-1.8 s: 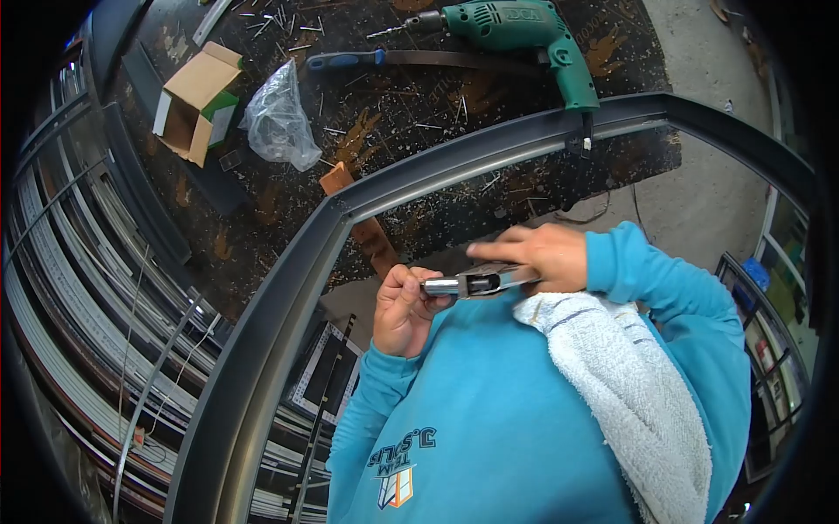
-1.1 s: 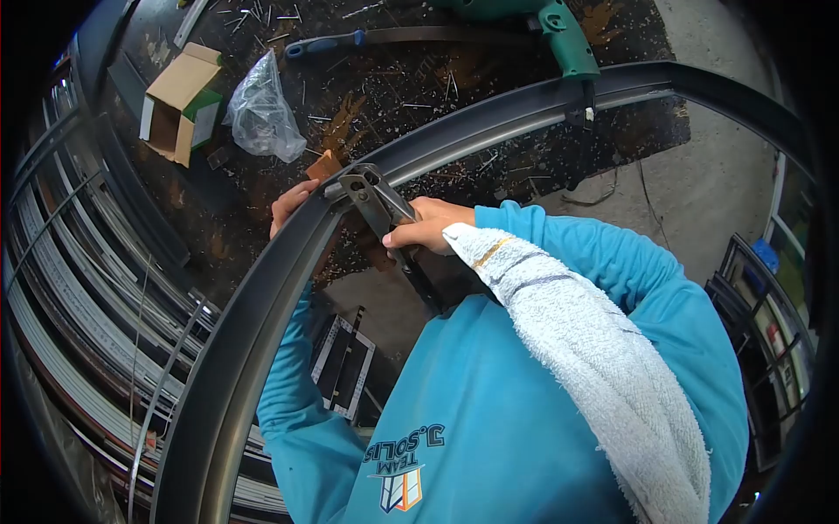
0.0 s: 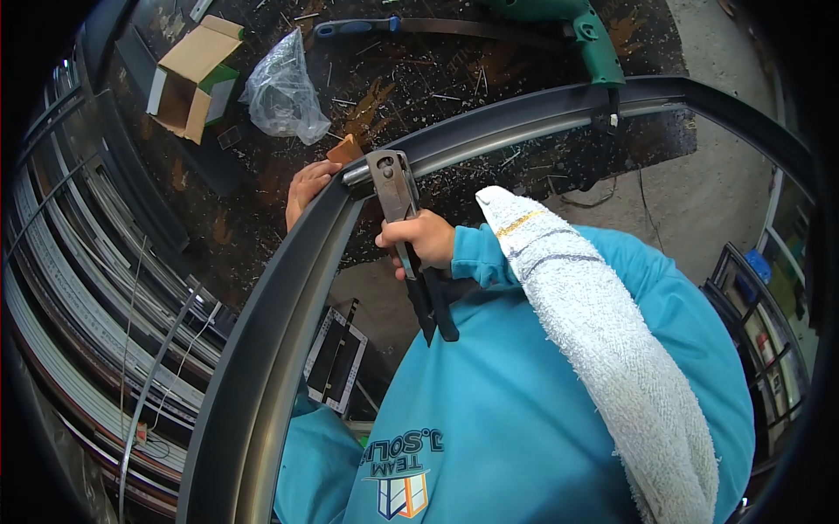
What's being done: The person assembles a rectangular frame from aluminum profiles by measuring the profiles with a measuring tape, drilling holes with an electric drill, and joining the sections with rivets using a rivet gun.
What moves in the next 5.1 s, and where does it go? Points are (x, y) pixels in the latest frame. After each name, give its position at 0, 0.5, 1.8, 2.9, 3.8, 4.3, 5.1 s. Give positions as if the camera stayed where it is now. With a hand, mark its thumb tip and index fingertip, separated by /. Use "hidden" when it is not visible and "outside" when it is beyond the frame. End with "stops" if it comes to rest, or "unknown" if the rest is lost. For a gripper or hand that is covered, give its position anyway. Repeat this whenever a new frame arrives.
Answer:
hand rivet gun with black grips: (409, 236) (417, 238) (405, 268) (642, 140) hidden hidden hidden
green electric drill: (564, 16) (564, 16) hidden hidden (538, 15) (569, 123) (559, 26)
dark aluminum three-sided frame: (511, 121) (511, 121) (523, 124) (508, 119) (492, 119) (462, 138) (490, 116)
right hand: (378, 243)/(383, 245) (417, 255)/(418, 250) (430, 295)/(396, 299) (687, 244)/(697, 211) (557, 16)/(538, 17) (644, 117)/(558, 65) (520, 25)/outside

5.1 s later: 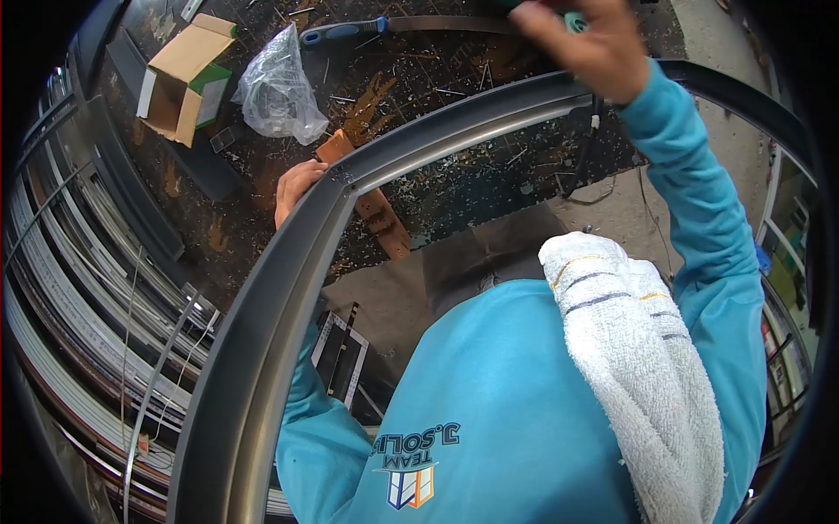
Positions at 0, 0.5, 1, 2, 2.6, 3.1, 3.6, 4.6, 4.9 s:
green electric drill: (566, 18) outside outside outside outside outside outside outside outside
dark aluminum three-sided frame: (498, 111) (481, 116) (486, 111) (459, 139) (498, 106) (490, 97) (491, 101) (505, 124) (499, 127)
metal file with blue handle: (419, 24) (414, 34) hidden hidden (442, 264) (412, 205) (439, 216) (389, 17) (389, 7)
left hand: (349, 194)/(323, 170) (353, 197)/(322, 171) (348, 212)/(329, 169) (579, 118)/(546, 78) (576, 88)/(557, 46) (571, 86)/(550, 68) (566, 88)/(548, 73) (362, 242)/(326, 218) (341, 208)/(328, 177)
right hand: (532, 14)/outside (459, 37)/(448, 23) (545, 66)/(519, 60) (519, 254)/(475, 230) (485, 256)/(464, 239) (460, 211)/(442, 199) (467, 196)/(445, 187) (511, 4)/outside (580, 21)/(577, 3)

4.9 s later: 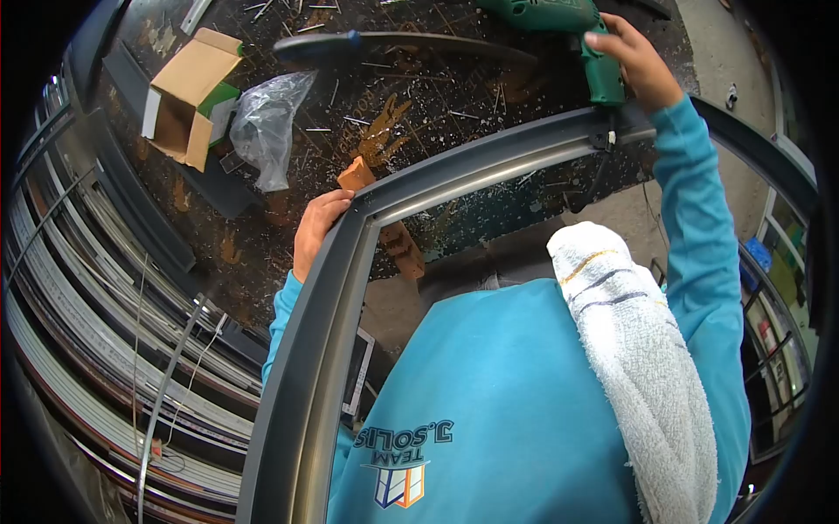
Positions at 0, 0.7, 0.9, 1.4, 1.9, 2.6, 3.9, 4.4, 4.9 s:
green electric drill: (564, 17) (573, 46) (573, 46) (573, 46) (573, 46) (609, 80) (513, 192) (498, 189) (492, 192)
dark aluminum three-sided frame: (511, 151) (513, 157) (509, 156) (511, 156) (510, 158) (510, 154) (529, 151) (520, 151) (520, 154)
left hand: (359, 229)/(346, 201) (353, 222)/(348, 201) (363, 232)/(340, 206) (375, 240)/(340, 219) (375, 239)/(346, 214) (375, 237)/(338, 211) (383, 237)/(332, 204) stops
right hand: (594, 44)/(590, 22) (494, 189)/(453, 146) (494, 189)/(453, 144) (490, 187)/(453, 145) (481, 191)/(448, 149) (579, 15)/(570, 18) (560, 234)/(504, 173) (539, 228)/(488, 179) (543, 230)/(484, 173)

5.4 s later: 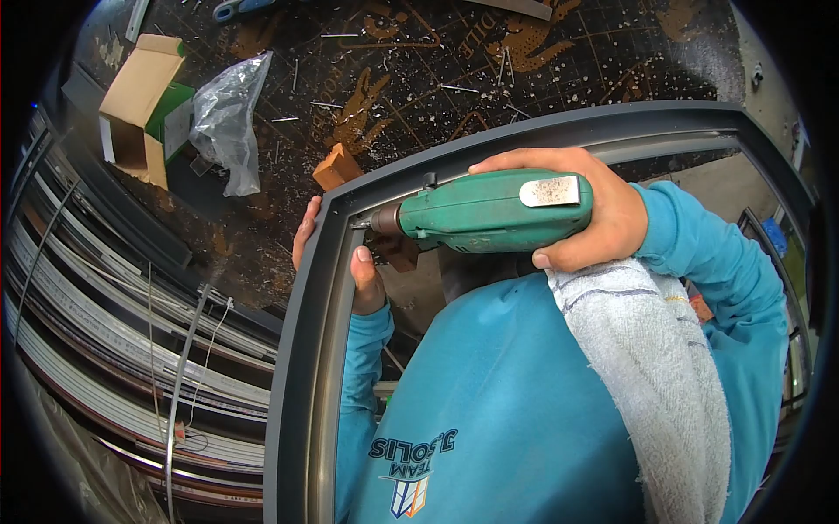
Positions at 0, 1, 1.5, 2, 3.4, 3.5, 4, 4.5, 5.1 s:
hand rivet gun with black grips: hidden hidden hidden hidden (584, 386) (582, 394) (585, 457) (617, 437) (561, 372)
green electric drill: (488, 212) (467, 224) (495, 184) outside stops
dark aluminum three-sided frame: (533, 136) (537, 131) (523, 120) (575, 135) stops
small silver rivet: hidden hidden hidden hidden (270, 286) (380, 346) (528, 502) (569, 505) (519, 373)
right hand: (549, 259)/(480, 183) (534, 269)/(468, 191) (584, 245)/(492, 145) outside (583, 392)/(604, 384) (578, 400)/(605, 390) (583, 455)/(581, 458) (611, 437)/(612, 435) (576, 378)/(556, 367)

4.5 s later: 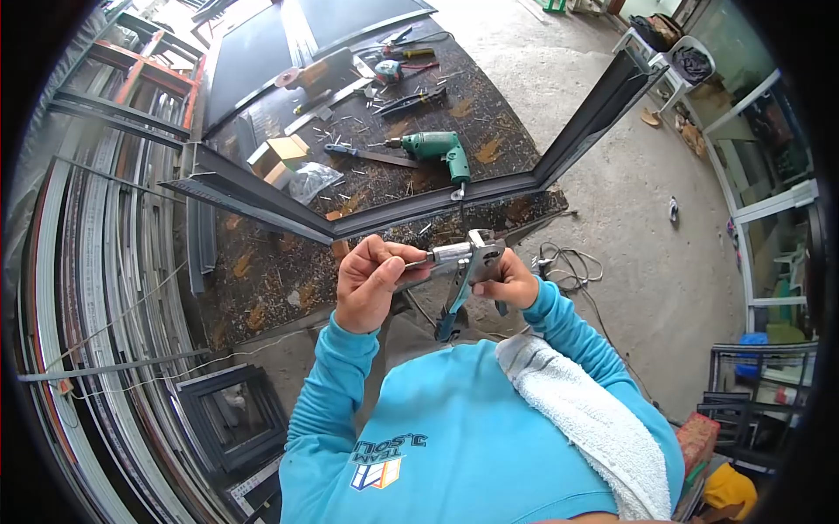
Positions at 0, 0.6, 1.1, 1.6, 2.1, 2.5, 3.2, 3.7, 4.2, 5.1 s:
hand rivet gun with black grips: (472, 272) (427, 287) (376, 255) (356, 258) (357, 241) (353, 254) (345, 243) (438, 255) (287, 305) (241, 274)
small silver rivet: (419, 262) (397, 289) hidden hidden hidden hidden hidden hidden hidden hidden
left hand: (392, 258)/(387, 265) (392, 269)/(393, 275) (329, 250)/(316, 229) (339, 238)/(327, 215) (335, 232)/(326, 214) (336, 236)/(329, 218) (340, 241)/(331, 231) (342, 241)/(330, 230) (284, 310)/(283, 312) (281, 318)/(280, 319)
right hand: (476, 292)/(471, 281) (445, 298)/(423, 280) (362, 240)/(368, 234) (344, 233)/(351, 245) (377, 244)/(354, 264) (344, 265)/(340, 269) (361, 256)/(330, 280) (477, 303)/(461, 272) (320, 328)/(312, 311) (441, 177)/(459, 153)

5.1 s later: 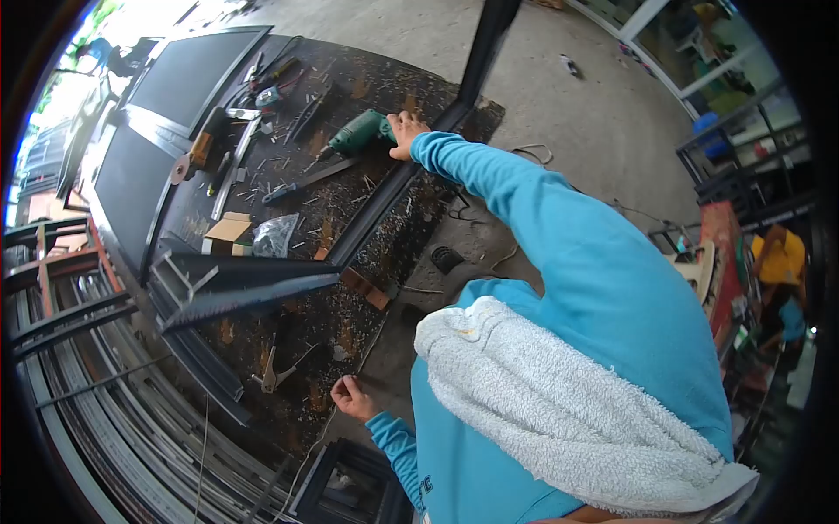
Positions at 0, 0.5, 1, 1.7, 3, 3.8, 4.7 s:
green electric drill: (359, 134) (382, 140) (328, 336) (288, 345) stops
dark aluminum three-sided frame: (391, 190) (391, 190) (391, 190) (391, 188) (386, 159) hidden (720, 66)
notched wooden block: (361, 284) (361, 284) (361, 284) (361, 284) (346, 255) (356, 263) (356, 263)
left hand: (344, 378)/(344, 379) (432, 257)/(411, 248) (307, 351)/(313, 334) (347, 345)/(331, 347) (352, 249)/(347, 247) (327, 274)/(314, 284) (210, 294)/(211, 295)
right hand: (392, 152)/(392, 123) (419, 148)/(402, 135) (383, 315)/(347, 295) (392, 215)/(362, 200) (381, 182)/(355, 172) unknown

